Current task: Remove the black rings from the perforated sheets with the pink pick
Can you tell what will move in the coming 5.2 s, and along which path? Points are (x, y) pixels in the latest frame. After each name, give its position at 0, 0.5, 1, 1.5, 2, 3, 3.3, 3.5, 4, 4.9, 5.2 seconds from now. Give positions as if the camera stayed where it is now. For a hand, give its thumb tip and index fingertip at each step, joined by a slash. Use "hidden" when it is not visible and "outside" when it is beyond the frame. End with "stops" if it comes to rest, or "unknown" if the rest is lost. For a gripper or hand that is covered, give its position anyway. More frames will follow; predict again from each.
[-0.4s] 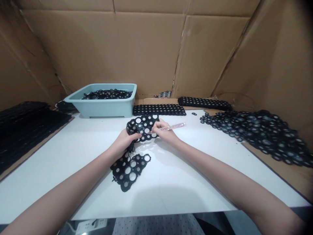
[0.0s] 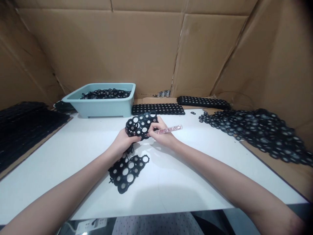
pink pick: (167, 131) (160, 135) (161, 136) (156, 137) (166, 128) (159, 138) (164, 131) (166, 127) (167, 130) (161, 134) (168, 126)
left hand: (141, 138)/(140, 132) (140, 140)/(139, 136) (139, 139)/(139, 133) (145, 142)/(145, 136) (137, 136)/(137, 132) (140, 139)/(138, 134) (140, 138)/(139, 133) (141, 137)/(140, 131) (142, 137)/(140, 131) (145, 137)/(144, 135) (142, 133)/(141, 130)
right hand: (151, 131)/(154, 136) (147, 134)/(150, 137) (146, 135)/(149, 139) (146, 135)/(148, 138) (149, 133)/(152, 137) (146, 133)/(149, 138) (148, 132)/(151, 138) (149, 130)/(153, 134) (149, 130)/(152, 136) (147, 133)/(151, 138) (150, 125)/(154, 132)

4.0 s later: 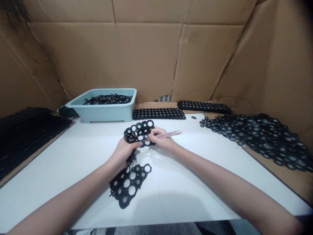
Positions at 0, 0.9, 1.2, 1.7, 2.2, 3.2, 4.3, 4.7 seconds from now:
black perforated ring sheet: (132, 137) (135, 137) (134, 136) (137, 134) (137, 140) stops
pink pick: (167, 135) (162, 139) (168, 131) (169, 134) (167, 137) stops
left hand: (142, 142)/(141, 136) (145, 142)/(145, 140) (143, 138)/(142, 135) (141, 135)/(137, 123) (145, 142)/(138, 139) (145, 143)/(143, 138) stops

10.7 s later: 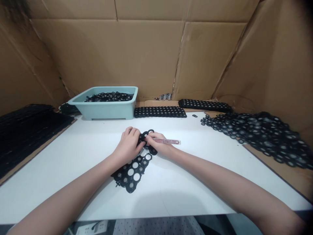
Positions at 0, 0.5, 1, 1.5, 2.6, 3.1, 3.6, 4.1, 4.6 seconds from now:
pink pick: (166, 141) (167, 137) (169, 133) (172, 130) (169, 134) (166, 137) stops
left hand: (144, 141)/(141, 139) (143, 140)/(140, 141) (141, 141)/(138, 141) (142, 138)/(138, 140) (140, 134)/(138, 140) (141, 135)/(138, 140) (141, 135)/(140, 137) (141, 137)/(139, 140) (142, 138)/(141, 140)
right hand: (147, 136)/(152, 144) (147, 136)/(151, 143) (150, 134)/(153, 140) (153, 130)/(155, 137) (151, 133)/(152, 141) (149, 135)/(151, 144) stops

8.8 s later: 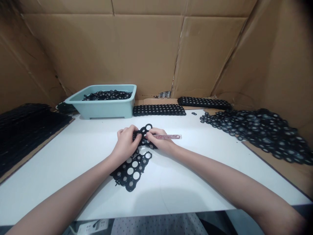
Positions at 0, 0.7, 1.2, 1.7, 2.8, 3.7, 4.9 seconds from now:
left hand: (140, 134)/(139, 134) (141, 136)/(140, 137) (142, 137)/(141, 139) (142, 138)/(141, 139) (143, 140)/(141, 138) (142, 137)/(141, 138) (141, 134)/(140, 136)

